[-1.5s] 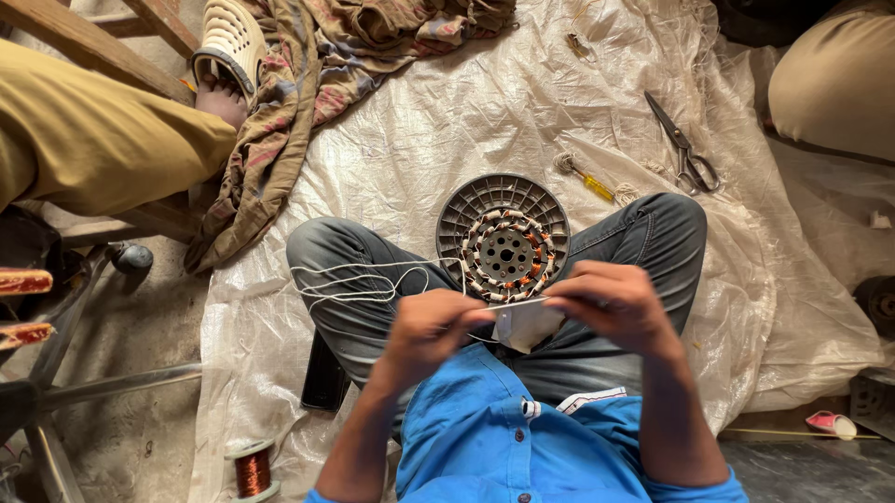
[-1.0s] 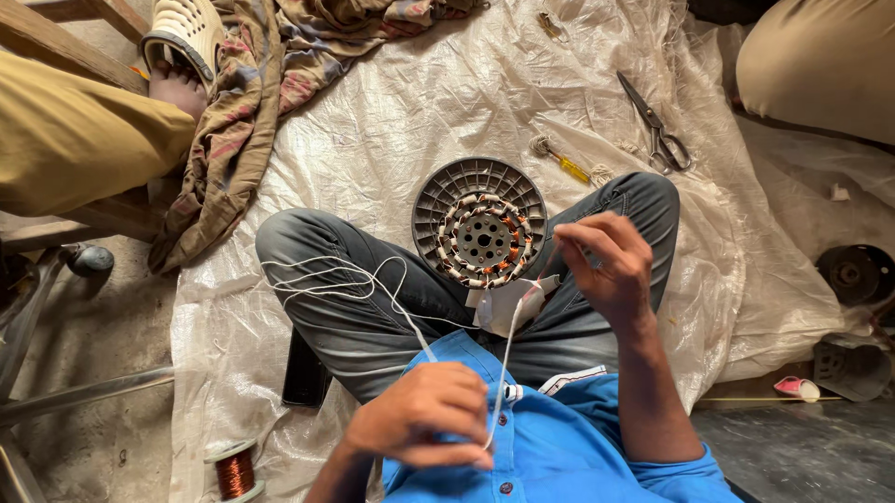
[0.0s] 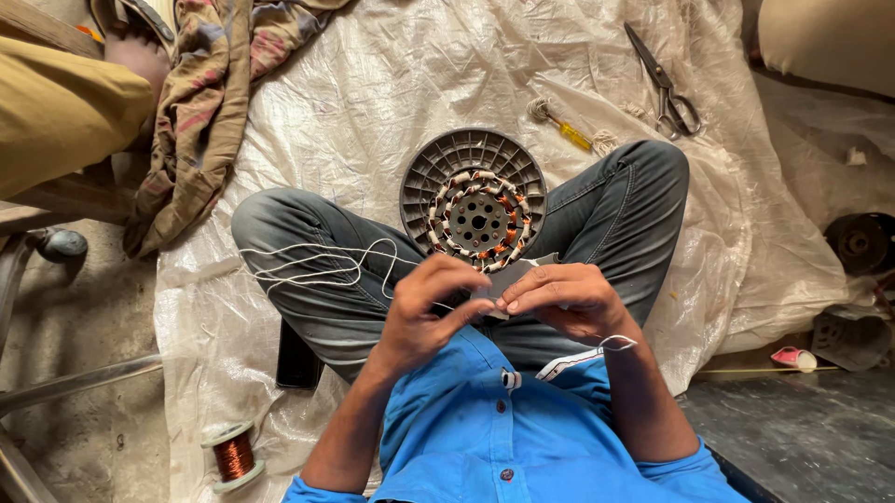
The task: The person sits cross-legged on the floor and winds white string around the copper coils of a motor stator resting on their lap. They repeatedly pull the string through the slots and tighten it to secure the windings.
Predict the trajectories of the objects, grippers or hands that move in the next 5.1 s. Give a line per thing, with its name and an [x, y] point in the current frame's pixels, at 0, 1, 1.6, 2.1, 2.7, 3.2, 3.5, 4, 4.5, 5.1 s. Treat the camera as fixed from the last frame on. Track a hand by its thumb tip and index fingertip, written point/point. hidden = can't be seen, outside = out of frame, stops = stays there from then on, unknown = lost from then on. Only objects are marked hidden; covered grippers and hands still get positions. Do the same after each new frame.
white string: [358, 265] [353, 262] [409, 248] [357, 260] [355, 261] [374, 260] [353, 279] [358, 284] [353, 277] [355, 274]
left hand: [490, 307]/[490, 280] [472, 291]/[475, 281] [464, 285]/[466, 274] [482, 270]/[472, 260] [486, 278]/[464, 262] [470, 276]/[465, 264] [460, 407]/[453, 383] [495, 286]/[478, 278] [466, 276]/[461, 280] [445, 269]/[438, 265]
right hand: [522, 313]/[514, 307] [536, 272]/[522, 247] [684, 225]/[672, 218] [503, 279]/[504, 261] [536, 268]/[546, 259] [636, 312]/[640, 293] [628, 283]/[639, 266] [529, 253]/[534, 246] [504, 234]/[506, 227] [496, 222]/[499, 218]

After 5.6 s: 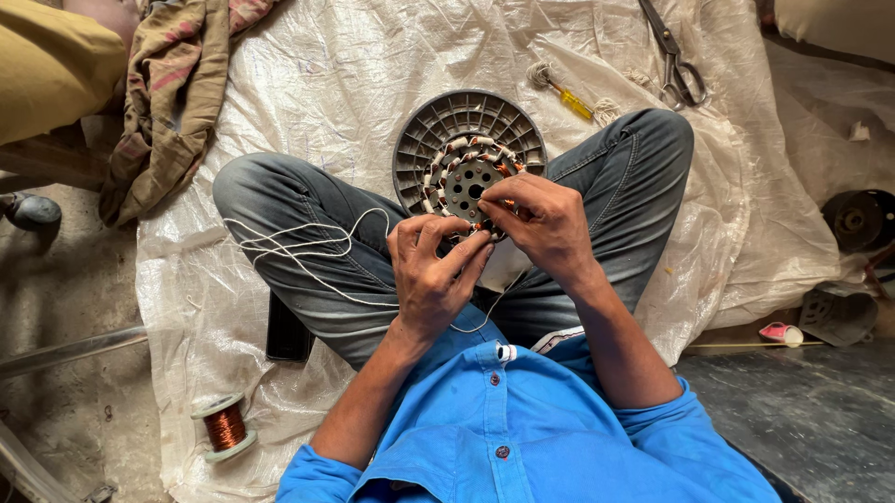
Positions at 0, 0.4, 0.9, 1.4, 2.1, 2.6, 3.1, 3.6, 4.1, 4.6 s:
white string: [344, 251] [345, 245] [352, 248] [391, 253] [450, 251] [556, 222] [621, 211] [566, 226] [561, 217] [561, 218]
left hand: [489, 249]/[484, 233] [494, 285]/[492, 261] [474, 293]/[485, 285] [464, 265]/[475, 264] [468, 267]/[469, 261] [458, 262]/[456, 258] [460, 269]/[462, 264] [451, 265]/[456, 260] [447, 244]/[463, 236] [451, 203]/[425, 159]
right hand: [485, 207]/[487, 194] [457, 353]/[451, 320] [529, 277]/[523, 267] [592, 218]/[604, 182] [565, 233]/[567, 207] [785, 176]/[810, 166] [843, 188]/[826, 192] [720, 258]/[654, 234] [492, 258]/[492, 239] [492, 247]/[494, 239]

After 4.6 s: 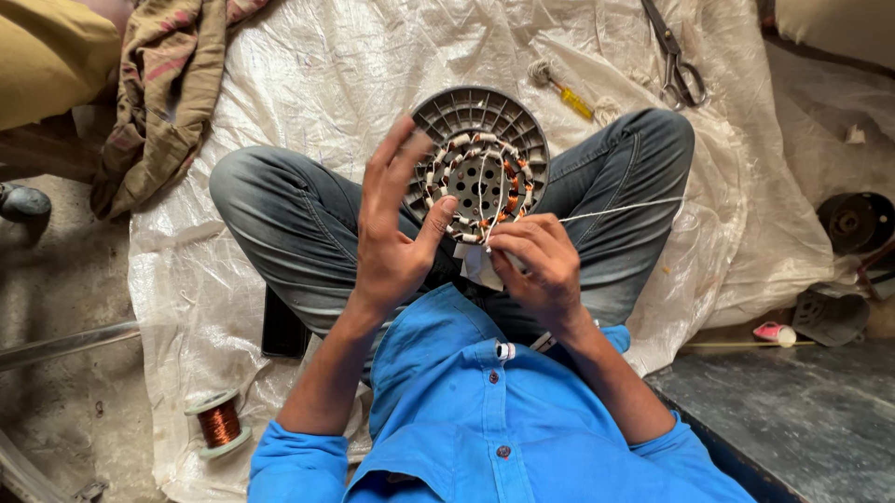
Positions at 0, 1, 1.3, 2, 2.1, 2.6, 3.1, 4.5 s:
white string: [559, 219] [580, 207] [583, 205] [588, 205] [530, 216] [576, 322] [572, 272] [569, 269]
left hand: [449, 204]/[424, 160] [476, 248]/[470, 220] [472, 241]/[480, 220] [472, 242]/[478, 219] stops
right hand: [490, 248]/[492, 240] [474, 201]/[478, 190] [481, 198]/[486, 189] [484, 193]/[491, 178] [503, 195]/[515, 171] [613, 282]/[621, 260] [467, 285]/[468, 274] [434, 334]/[431, 318]

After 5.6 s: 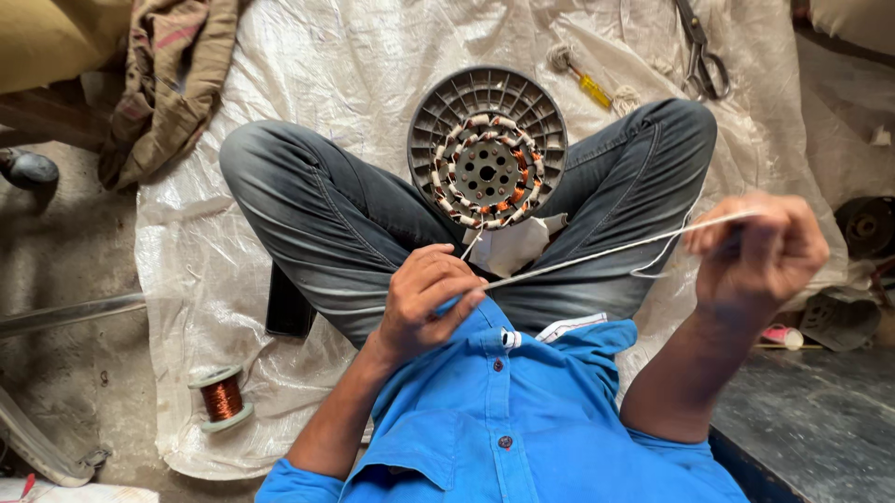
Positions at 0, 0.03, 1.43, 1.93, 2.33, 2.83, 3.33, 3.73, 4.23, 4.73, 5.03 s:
white string: [601, 254] [601, 250] [413, 219] [351, 209] [403, 227] [350, 231] [376, 231] [433, 230] [348, 229] [331, 226] [331, 228]
left hand: [482, 297]/[480, 284] [481, 299]/[479, 284] [489, 302]/[494, 245] [285, 207]/[215, 172] [274, 291]/[323, 259] [511, 299]/[502, 267] [509, 394]/[511, 370] [439, 261]/[429, 225] [482, 274]/[477, 257] [478, 251]/[461, 244] [481, 248]/[471, 239]
right hand: [781, 227]/[738, 237] [776, 214]/[736, 223] [493, 288]/[503, 276] [566, 223]/[574, 206] [577, 217]/[580, 201] [503, 294]/[508, 276] [567, 186]/[572, 176] [540, 258]/[541, 249] [547, 199]/[546, 179] [508, 248]/[510, 228] [507, 241]/[519, 229]

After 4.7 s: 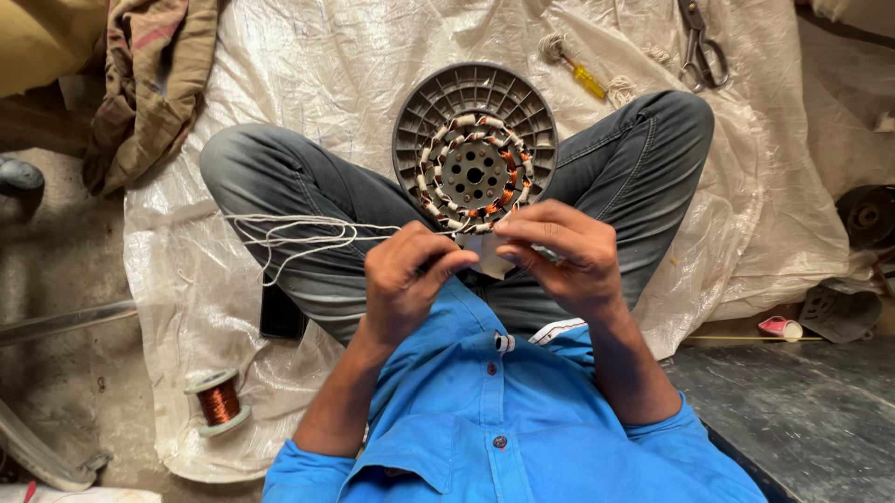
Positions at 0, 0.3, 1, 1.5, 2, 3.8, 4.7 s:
white string: [322, 235] [322, 236] [311, 237] [312, 236] [332, 242] [483, 221] [523, 222]
left hand: [472, 256]/[455, 250] [475, 253]/[465, 244] [454, 240]/[450, 228] [465, 239]/[457, 218] [489, 272]/[486, 249] [455, 263]/[467, 266] [451, 270]/[463, 273]
right hand: [502, 253]/[504, 233] [501, 245]/[513, 234] [507, 196]/[520, 195] [486, 181]/[494, 175] [462, 315]/[474, 280] [596, 213]/[603, 180] [582, 233]/[582, 227]

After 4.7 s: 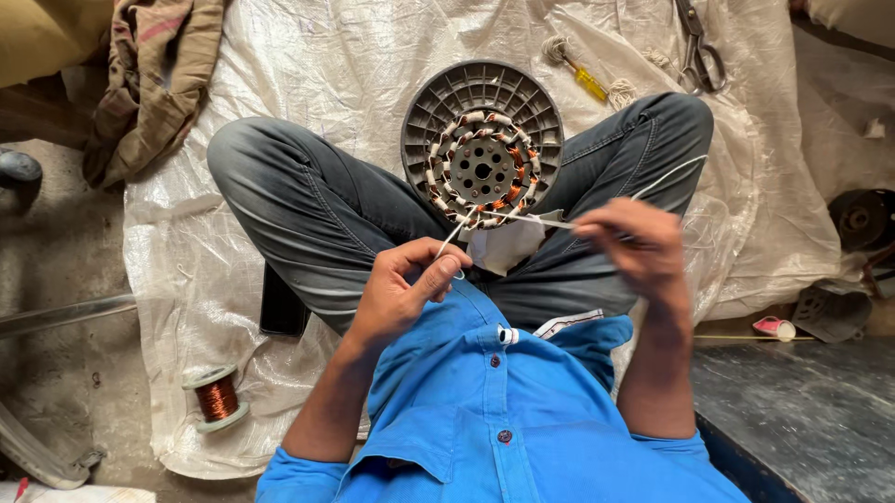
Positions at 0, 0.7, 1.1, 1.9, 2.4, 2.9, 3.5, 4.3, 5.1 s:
white string: [524, 218] [547, 209] [544, 209] [465, 196] [468, 190] [502, 216] [552, 349] [565, 327] [575, 288]
left hand: [453, 264]/[465, 269] [433, 270]/[473, 263] [429, 148]/[444, 142] [478, 233]/[466, 199] [481, 234]/[476, 204] [482, 231]/[477, 201] [482, 236]/[477, 203] [483, 236]/[478, 207] [464, 271]/[459, 260]
right hand: [582, 229]/[583, 224] [480, 255]/[471, 234] [482, 247]/[481, 237] [471, 200]/[471, 192] [476, 180]/[476, 171] [543, 254]/[547, 232] [473, 262]/[493, 245] [450, 383]/[461, 368] [717, 341]/[678, 341]

